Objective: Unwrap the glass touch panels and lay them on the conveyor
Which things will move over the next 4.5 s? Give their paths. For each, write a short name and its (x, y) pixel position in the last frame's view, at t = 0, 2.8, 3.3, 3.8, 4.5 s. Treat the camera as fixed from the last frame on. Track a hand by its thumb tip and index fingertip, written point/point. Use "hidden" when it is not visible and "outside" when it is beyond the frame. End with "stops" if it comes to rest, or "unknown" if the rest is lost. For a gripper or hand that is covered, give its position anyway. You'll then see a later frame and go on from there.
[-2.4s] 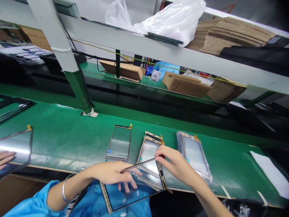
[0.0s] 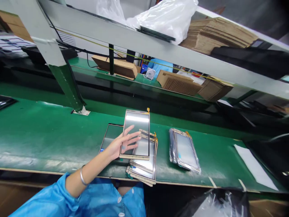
glass touch panel: (136, 134) (13, 135) stops
glass touch panel: (111, 139) (111, 143) (63, 147) (49, 141) (49, 141)
glass touch panel: (144, 156) hidden (146, 139) (147, 140) (147, 142)
left hand: (132, 136)/(133, 126) (126, 149)/(127, 138) (76, 156)/(84, 139) (102, 145)/(106, 135) (142, 138)/(140, 132)

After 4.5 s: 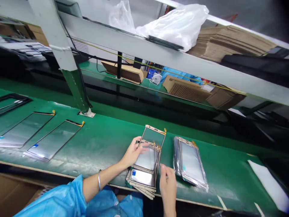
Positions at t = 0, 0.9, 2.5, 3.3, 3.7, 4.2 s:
glass touch panel: (149, 149) (126, 182) (134, 144) (126, 142) (126, 157) (117, 139)
left hand: (144, 145)/(142, 139) (130, 171)/(137, 169) (129, 141)/(133, 132) (120, 149)/(126, 135) (117, 144)/(131, 143) (110, 143)/(114, 131)
right hand: (164, 166)/(160, 164) (155, 155)/(152, 156) (184, 205)/(181, 201) (138, 173)/(138, 183) (167, 112)/(158, 120) (136, 170)/(136, 169)

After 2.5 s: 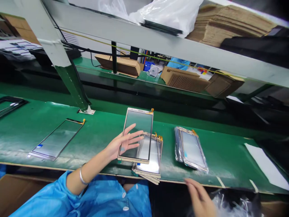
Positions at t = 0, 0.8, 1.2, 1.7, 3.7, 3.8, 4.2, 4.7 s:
glass touch panel: (137, 136) (130, 135) (131, 149) (120, 133) (11, 134) (20, 130) stops
glass touch panel: (149, 154) (149, 154) (149, 154) (149, 154) (149, 154) (149, 154) (148, 154) (152, 164)
left hand: (131, 134)/(134, 125) (124, 142)/(128, 129) (120, 138)/(133, 136) (113, 137)/(116, 125) (24, 115)/(23, 113) (61, 122)/(61, 116) (146, 146)/(144, 139) (150, 153)/(150, 144)
right hand: (187, 187)/(184, 184) (142, 163)/(144, 171) (168, 103)/(159, 111) (141, 160)/(140, 160) unknown

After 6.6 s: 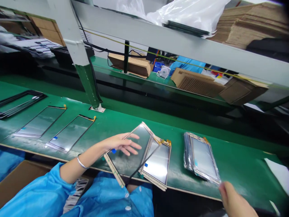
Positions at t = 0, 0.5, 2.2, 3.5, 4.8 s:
glass touch panel: (132, 154) (131, 177) (144, 143) (140, 152) (45, 120)
left hand: (135, 143)/(138, 140) (137, 170)/(143, 170) (142, 137)/(144, 129) (129, 141)/(141, 139) (93, 125)/(95, 119)
right hand: (209, 180)/(215, 186) (160, 153)/(162, 159) (222, 214)/(216, 209) (167, 108)/(167, 112) (160, 174)/(168, 184)

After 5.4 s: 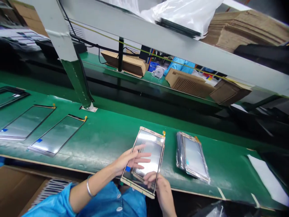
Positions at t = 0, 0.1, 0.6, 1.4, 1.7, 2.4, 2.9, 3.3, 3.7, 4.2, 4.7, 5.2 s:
glass touch panel: (144, 160) (143, 165) (133, 169) (125, 180) (124, 166) (143, 136) (137, 141) (132, 145) (126, 152) (96, 138) (98, 137) (98, 137)
tan adhesive backing strip: hidden hidden hidden hidden hidden hidden (132, 169) (124, 158) hidden hidden hidden hidden
left hand: (139, 151)/(144, 146) (138, 156)/(144, 151) (132, 159)/(137, 160) (130, 170)/(133, 174) (124, 150)/(130, 152) (138, 137)/(140, 128) (131, 144)/(136, 134) (124, 139)/(133, 134) (123, 150)/(129, 141) (95, 137)/(94, 126) (129, 161)/(133, 148) (140, 155)/(140, 141)
right hand: (160, 174)/(150, 180) (170, 163)/(155, 171) (160, 154)/(157, 162) (153, 154)/(150, 158) (168, 175)/(162, 174) (200, 211)/(198, 211) (149, 168)/(149, 175) (134, 147)/(135, 152) unknown

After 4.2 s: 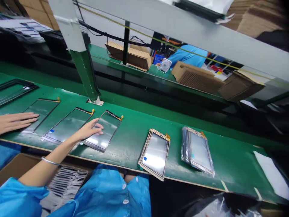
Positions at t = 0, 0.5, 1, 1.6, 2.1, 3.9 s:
glass touch panel: (155, 153) (156, 151) (154, 152) (149, 162) (140, 159) (152, 133)
left hand: (103, 129)/(101, 119) (136, 152)/(140, 141) (148, 148)/(147, 135) (146, 152)/(150, 148) (141, 151)/(148, 149) (147, 132)/(148, 122)

